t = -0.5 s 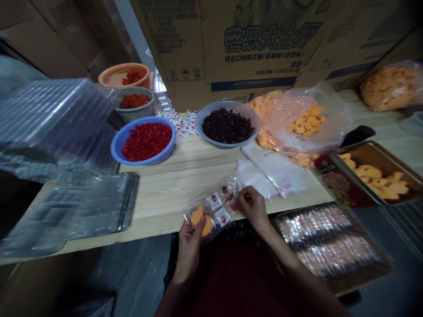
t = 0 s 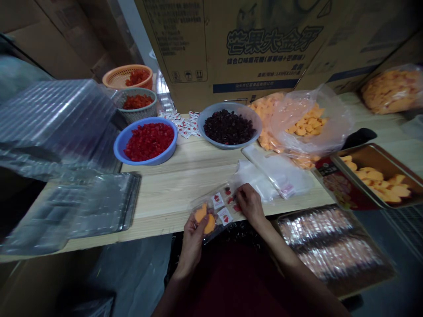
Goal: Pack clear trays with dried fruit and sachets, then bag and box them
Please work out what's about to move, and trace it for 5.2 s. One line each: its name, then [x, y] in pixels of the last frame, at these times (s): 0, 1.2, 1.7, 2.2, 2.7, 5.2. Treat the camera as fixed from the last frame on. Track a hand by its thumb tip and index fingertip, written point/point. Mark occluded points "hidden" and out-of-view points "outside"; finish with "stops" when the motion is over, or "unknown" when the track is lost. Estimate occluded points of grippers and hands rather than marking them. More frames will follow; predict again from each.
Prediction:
filled clear snack tray: [216, 210] [236, 195] [240, 192] [238, 197] [241, 185] [308, 233]
clear plastic bag: [217, 208] [236, 195] [239, 194] [236, 198] [241, 185] [308, 233]
left hand: [208, 216]/[207, 209] [227, 206]/[224, 199] [222, 210]/[222, 209] [219, 208]/[210, 202] [226, 195]/[223, 183] [315, 234]/[315, 237]
right hand: [240, 193]/[238, 196] [235, 213]/[230, 216] [235, 213]/[232, 218] [225, 239]/[228, 216] [254, 204]/[248, 195] [304, 232]/[306, 227]

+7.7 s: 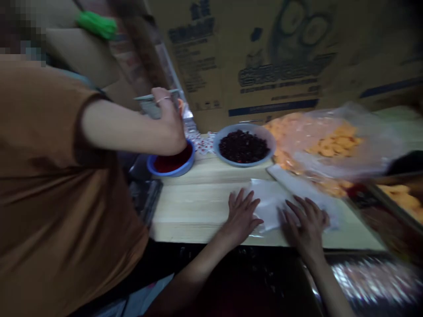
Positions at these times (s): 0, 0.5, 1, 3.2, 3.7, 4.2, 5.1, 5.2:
clear compartment tray: hidden hidden hidden [114, 202] [111, 203] [101, 206] [207, 201] [209, 199]
left hand: [260, 221]/[258, 201] [148, 204]/[148, 198] [144, 205]/[146, 201] [109, 210]/[108, 212] [94, 208]/[97, 208] [46, 217]/[49, 222] [177, 160]/[178, 159] [179, 162]/[178, 161]
right hand: [289, 213]/[289, 205] [256, 231]/[258, 225] [255, 233]/[256, 229] unknown

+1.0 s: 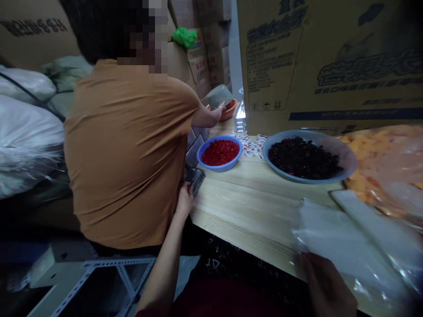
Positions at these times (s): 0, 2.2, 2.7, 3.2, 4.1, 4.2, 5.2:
clear compartment tray: hidden [169, 178] [167, 178] [164, 179] [249, 204] [253, 203] [251, 202]
left hand: [191, 188]/[192, 185] [165, 183]/[165, 184] [158, 178]/[160, 179] [138, 176]/[138, 180] [224, 156]/[225, 155] [224, 159]/[224, 158] [271, 201]/[271, 203]

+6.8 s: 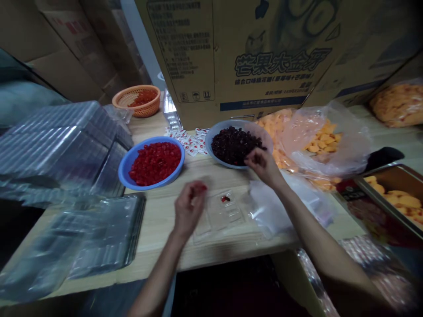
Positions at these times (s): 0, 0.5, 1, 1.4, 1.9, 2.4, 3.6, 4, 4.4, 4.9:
red dried fruit piece: [203, 188] [227, 208] [227, 212] stops
dark dried fruit piece: [247, 159] [232, 207] [232, 213] stops
red dried fruit pieces: hidden hidden hidden hidden [159, 164] [230, 209] hidden hidden [233, 225] [233, 225]
left hand: [202, 191]/[200, 184] [226, 207]/[230, 205] [166, 176]/[165, 175] [161, 174]/[160, 174] [162, 163]/[159, 159] [234, 215]/[235, 212] [163, 167]/[160, 167] [231, 227]/[234, 229] [224, 203]/[227, 204] [212, 168]/[214, 160]
right hand: [244, 162]/[246, 163] [234, 207]/[231, 208] [242, 209]/[238, 207] [234, 234]/[226, 232] [237, 225]/[229, 221] [236, 219]/[234, 216] [236, 226]/[234, 229] [239, 227]/[235, 229] [242, 226]/[236, 224] [253, 221]/[247, 222]

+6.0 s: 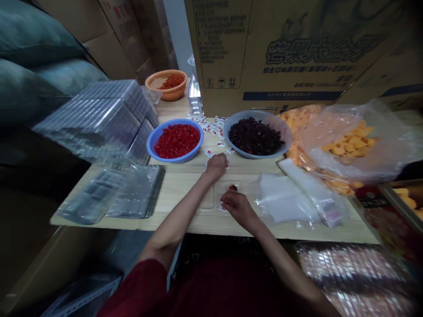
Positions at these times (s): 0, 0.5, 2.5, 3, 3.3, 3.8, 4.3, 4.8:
orange dried mango slice: hidden hidden hidden hidden hidden [200, 200] [206, 208] [207, 205]
small white sachet with red logo: [225, 165] [221, 188] stops
left hand: [226, 162]/[226, 162] [219, 186]/[221, 186] unknown
right hand: [224, 204]/[222, 205] [224, 212]/[220, 210] outside unknown

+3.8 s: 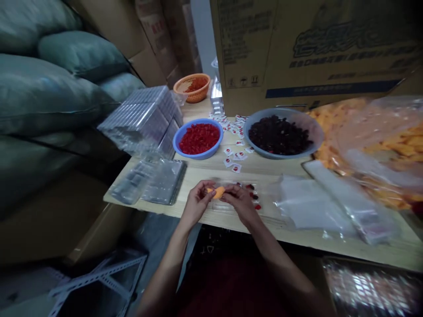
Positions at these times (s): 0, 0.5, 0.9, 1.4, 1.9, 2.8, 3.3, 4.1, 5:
orange dried mango slice: [217, 192] [222, 202] [223, 199] [223, 199] [223, 199] [223, 199] [223, 199] [223, 199] hidden
orange dried mango slice: hidden hidden hidden hidden outside [251, 167] [207, 168] [224, 190] hidden
right hand: [223, 193]/[224, 191] [230, 203]/[223, 201] [325, 205]/[318, 193] outside outside [270, 183]/[269, 176] [273, 197]/[269, 195] [257, 198]/[253, 198] [244, 178]/[230, 176]

